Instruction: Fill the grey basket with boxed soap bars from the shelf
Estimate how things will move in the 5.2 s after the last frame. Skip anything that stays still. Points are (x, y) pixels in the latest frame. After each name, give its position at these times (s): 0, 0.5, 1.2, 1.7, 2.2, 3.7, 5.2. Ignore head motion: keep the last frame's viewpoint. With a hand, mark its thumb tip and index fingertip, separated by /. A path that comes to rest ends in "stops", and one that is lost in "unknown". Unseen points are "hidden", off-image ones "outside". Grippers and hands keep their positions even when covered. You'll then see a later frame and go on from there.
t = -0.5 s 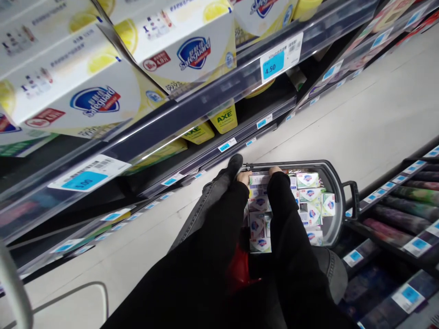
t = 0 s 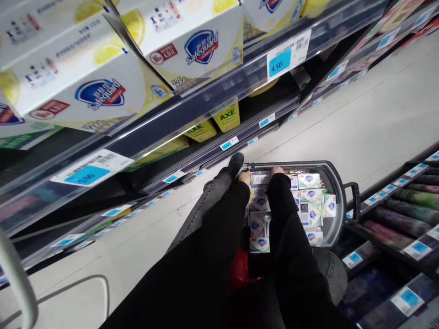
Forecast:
right hand: (267, 169)/(269, 171) (278, 169)/(276, 171) (272, 165)/(273, 173) (270, 167)/(273, 175) (268, 178)/(272, 177) (278, 188)/(276, 186) (275, 186)/(273, 188)

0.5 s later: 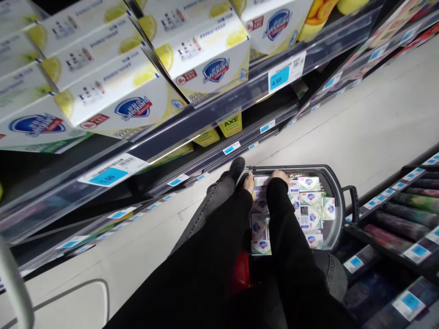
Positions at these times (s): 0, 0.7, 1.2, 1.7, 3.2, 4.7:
right hand: (278, 173)/(276, 176) (272, 169)/(273, 177) (271, 171)/(273, 179) (269, 182)/(272, 181) (278, 191)/(276, 190) (276, 190)/(273, 191)

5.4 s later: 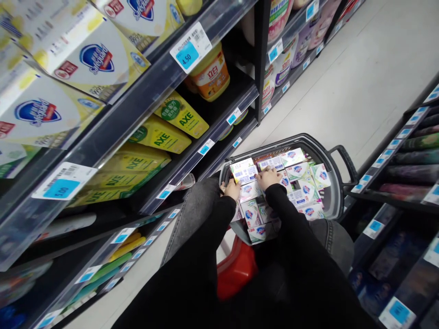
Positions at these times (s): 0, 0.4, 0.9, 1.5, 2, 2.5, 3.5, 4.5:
white and pink Safeguard soap box: (250, 190) (250, 190) (250, 190) (250, 190) (251, 188) (190, 181) (196, 180) (228, 167)
left hand: (239, 181)/(240, 182) (240, 181)/(241, 181) (241, 187)/(237, 181) (248, 201)/(242, 188) (245, 199)/(244, 186) (185, 183)/(187, 173) (187, 184)/(193, 173) (224, 166)/(229, 168)
right hand: (256, 174)/(257, 177) (257, 175)/(259, 177) (258, 173)/(261, 176) (269, 188)/(269, 176) (274, 185)/(273, 177) (303, 181)/(305, 177) (278, 182)/(308, 167) (256, 170)/(259, 171)

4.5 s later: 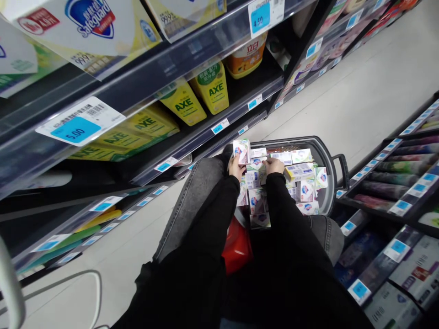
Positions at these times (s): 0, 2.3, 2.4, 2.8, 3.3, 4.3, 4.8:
white and pink Safeguard soap box: (241, 152) (237, 155) (237, 155) (238, 156) (241, 153) (235, 144) (237, 144)
left hand: (239, 150)/(241, 154) (234, 156)/(234, 160) (234, 156)/(235, 160) (237, 156)/(236, 162) (242, 153)/(232, 160) (232, 143)/(224, 149) (234, 144)/(226, 150)

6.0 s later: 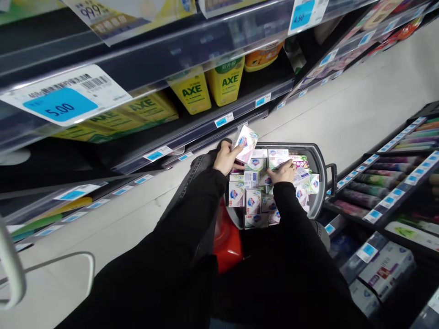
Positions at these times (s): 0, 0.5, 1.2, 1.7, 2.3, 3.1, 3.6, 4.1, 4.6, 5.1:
right hand: (268, 169)/(290, 159) (276, 168)/(287, 165) (282, 174)/(284, 169) (283, 173)/(286, 168) (284, 173)/(288, 168) (267, 160)/(289, 159) (271, 167)/(289, 164) unknown

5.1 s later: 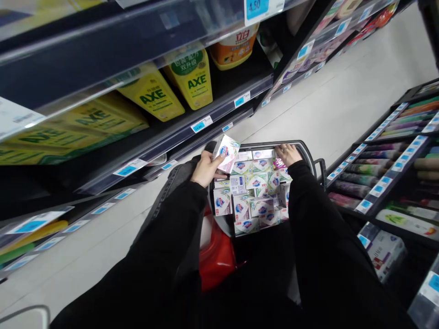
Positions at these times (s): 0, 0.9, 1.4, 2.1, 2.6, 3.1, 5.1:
white and pink Safeguard soap box: (226, 154) (273, 220) (296, 180) (249, 166) (254, 169) (258, 173) (255, 172)
white and green Safeguard soap box: (304, 181) (304, 181) (304, 181) (304, 181) (300, 182) (324, 172) (285, 163)
left hand: (225, 153)/(213, 157) (276, 228)/(264, 213) (256, 184)/(249, 181) (248, 171)/(243, 166) (251, 173)/(247, 168) (253, 177)/(249, 170) (250, 175)/(246, 172)
right hand: (280, 152)/(274, 147) (280, 212)/(275, 208) (308, 177)/(306, 175) (315, 188)/(314, 188) (302, 189)/(297, 171) (310, 178)/(332, 166) (283, 162)/(290, 165)

